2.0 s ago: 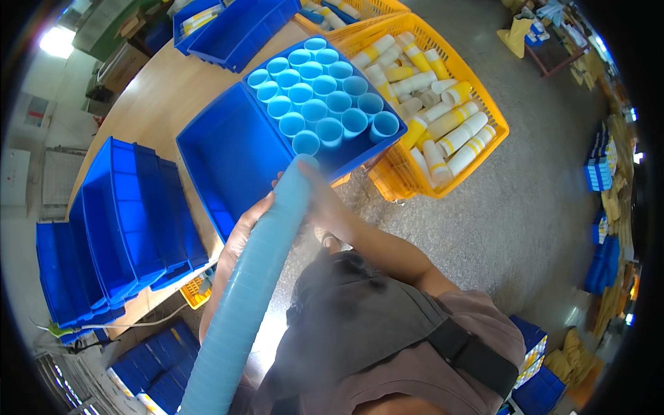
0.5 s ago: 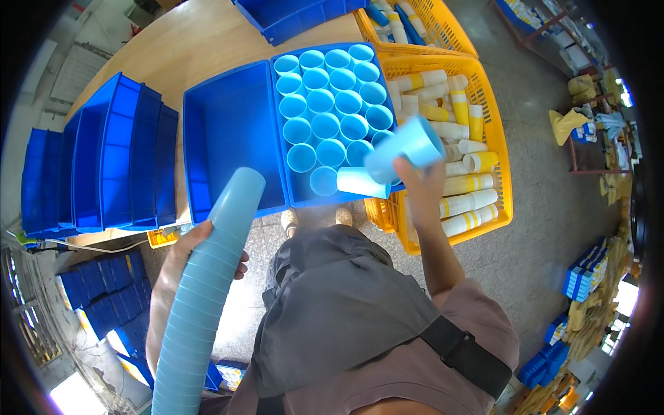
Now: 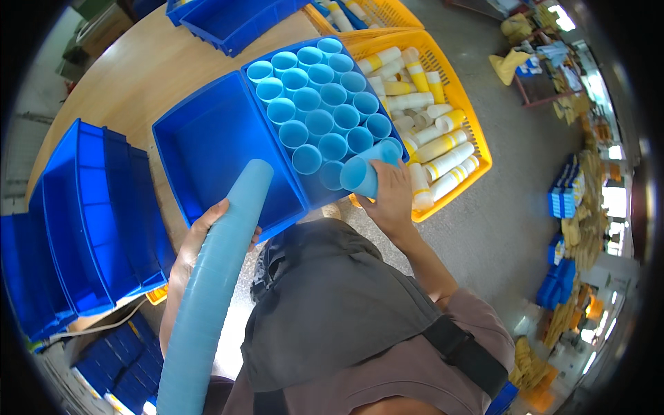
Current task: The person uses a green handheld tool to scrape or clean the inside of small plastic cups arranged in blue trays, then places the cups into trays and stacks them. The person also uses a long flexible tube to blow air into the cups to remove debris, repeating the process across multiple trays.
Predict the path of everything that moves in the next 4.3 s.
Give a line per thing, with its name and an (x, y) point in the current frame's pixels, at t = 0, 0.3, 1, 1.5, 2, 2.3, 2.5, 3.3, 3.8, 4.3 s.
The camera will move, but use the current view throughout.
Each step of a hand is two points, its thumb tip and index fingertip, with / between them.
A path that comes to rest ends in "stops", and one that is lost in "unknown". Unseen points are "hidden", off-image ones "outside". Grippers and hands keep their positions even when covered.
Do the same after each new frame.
long stack of light blue cups: (211, 280) (191, 268) (177, 250) (182, 250) (181, 242) (194, 244) (200, 241) (186, 237) (193, 255) (193, 246)
blue plastic tray: (323, 119) (323, 119) (323, 119) (323, 119) (332, 99) (331, 97) (320, 97) stops
light blue plastic cup: (359, 175) (343, 185) (350, 169) (365, 156) (356, 162) stops
light blue plastic cup: (382, 154) (334, 139) (334, 139) (334, 139) hidden hidden hidden hidden hidden hidden
light blue plastic cup: hidden hidden hidden hidden hidden hidden hidden hidden (177, 150) (163, 141)
left hand: (225, 198)/(250, 213) (217, 189)/(242, 203) (189, 174)/(219, 189) (193, 178)/(221, 192) (190, 159)/(217, 167) (179, 150)/(210, 151) (178, 148)/(213, 142) (165, 155)/(192, 150) (159, 181)/(188, 176) (179, 164)/(201, 160)
right hand: (358, 196)/(372, 163) (342, 205)/(355, 171) (336, 180)/(373, 154) (349, 167)/(382, 146) (358, 116)/(380, 99) (341, 123)/(360, 103) (247, 134)/(250, 126) (205, 115)/(195, 140) (182, 145)/(181, 158) (229, 128)/(215, 145)

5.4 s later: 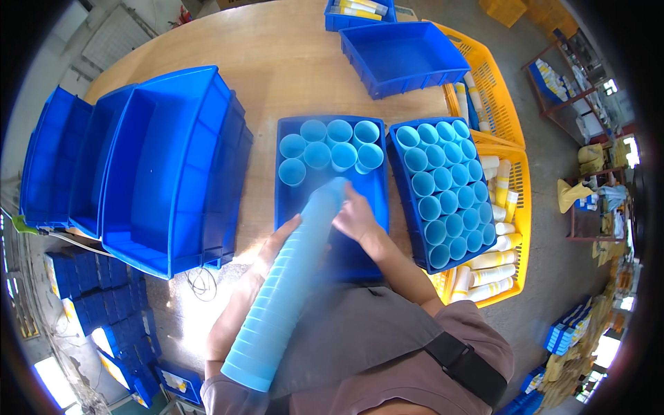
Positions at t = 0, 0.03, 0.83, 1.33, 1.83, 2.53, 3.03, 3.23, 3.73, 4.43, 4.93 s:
long stack of light blue cups: (284, 284) (285, 287) (275, 290) (299, 295) (301, 287) (310, 273) (321, 270) (311, 283) (295, 286) (311, 285) (293, 270)
light blue plastic cup: (336, 191) (346, 193) (371, 177) stops
light blue plastic cup: hidden hidden hidden (348, 223) (371, 204) stops
light blue plastic cup: hidden hidden hidden hidden hidden hidden hidden hidden hidden (343, 254) (374, 261)
left hand: (291, 216)/(318, 226) (294, 216)/(321, 226) (268, 238)/(300, 248) (304, 245)/(326, 259) (297, 250)/(315, 261) (302, 259)/(314, 256) (312, 258)/(326, 259) (299, 266)/(312, 273) (275, 302)/(286, 296) (295, 303)/(302, 266) (273, 265)/(274, 251)
right hand: (342, 182)/(321, 187) (349, 184)/(327, 190) (308, 208)/(292, 219) (353, 213)/(333, 221) (333, 223)/(319, 234) (327, 223)/(317, 239) (352, 221)/(327, 241) (328, 238)/(315, 255) (323, 241)/(306, 243) (326, 281)/(318, 260) (367, 271)/(387, 245)

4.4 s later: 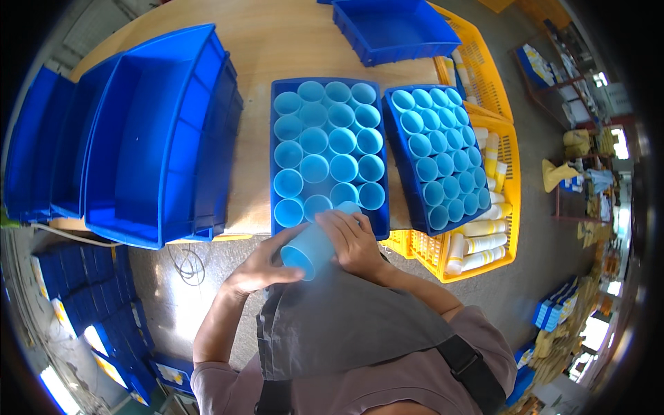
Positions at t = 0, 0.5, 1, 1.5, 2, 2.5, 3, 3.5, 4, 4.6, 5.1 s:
long stack of light blue cups: (314, 247) (291, 233) (319, 240) (277, 236) (290, 236) (271, 228) (244, 210) (244, 198) (467, 168) (467, 183) (467, 183)
blue plastic tray: (437, 156) (437, 156) (437, 156) (437, 156) (437, 156) (437, 156) (437, 156) (437, 156) (437, 156) (405, 155) (378, 168)
blue plastic tray: (328, 161) (328, 161) (328, 161) (328, 161) (328, 161) (328, 161) (328, 161) (328, 161) (315, 144) (313, 162) (380, 152)
light blue plastic cup: (347, 213) (376, 221) (375, 218) (373, 215) (373, 215) (373, 215) (373, 215) (373, 215) (373, 215) hidden hidden
light blue plastic cup: hidden hidden hidden (331, 219) (345, 213) (345, 213) (345, 213) (345, 213) (345, 213) hidden hidden
left hand: (300, 266)/(303, 228) (272, 228)/(274, 211) (297, 226)/(316, 219) (255, 227)/(259, 217) (257, 232)/(260, 225) (242, 221)/(245, 214) (216, 217)/(216, 210) (225, 207)/(225, 204) (268, 151)/(255, 141) (260, 209)/(262, 196) (323, 165)/(308, 160)
right hand: (329, 243)/(321, 219) (369, 232)/(389, 205) (342, 254)/(347, 213) (330, 227)/(345, 193) (314, 250)/(310, 216) (284, 236)/(280, 200) (278, 228)/(289, 189) (280, 204)/(282, 168) (463, 175)/(488, 164) (448, 168)/(439, 170) (444, 159)/(436, 143)

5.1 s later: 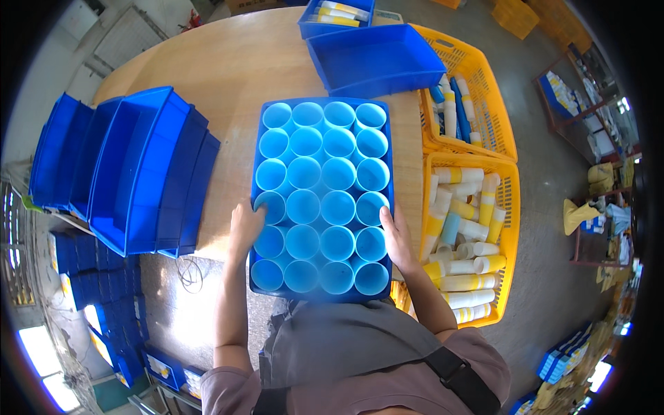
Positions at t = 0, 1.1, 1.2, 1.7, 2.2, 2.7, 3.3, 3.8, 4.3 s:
blue plastic tray: (322, 213) (317, 247) (308, 285) (223, 344) (281, 371) (285, 369) hidden hidden hidden
blue plastic tray: (322, 197) (308, 243) (299, 285) (217, 346) (279, 371) (284, 372) hidden hidden hidden
large empty blue bin: (133, 168) (133, 168) (133, 168) (133, 168) hidden hidden (141, 156) (146, 175) (144, 179)
left hand: (264, 207)/(255, 201) (248, 250)/(265, 235) (241, 292)/(252, 272) (218, 373)/(226, 360) (285, 395)/(293, 386) (302, 377)/(306, 376) (237, 345)/(239, 345) (183, 269)/(184, 265) (257, 262)/(261, 252)
right hand: (384, 208)/(388, 188) (376, 246)/(377, 222) (364, 281)/(364, 256) (205, 323)/(216, 323) (264, 354)/(271, 349) (254, 323)/(253, 317) (132, 225)/(125, 217) (139, 262)/(136, 251) (276, 149)/(286, 133)

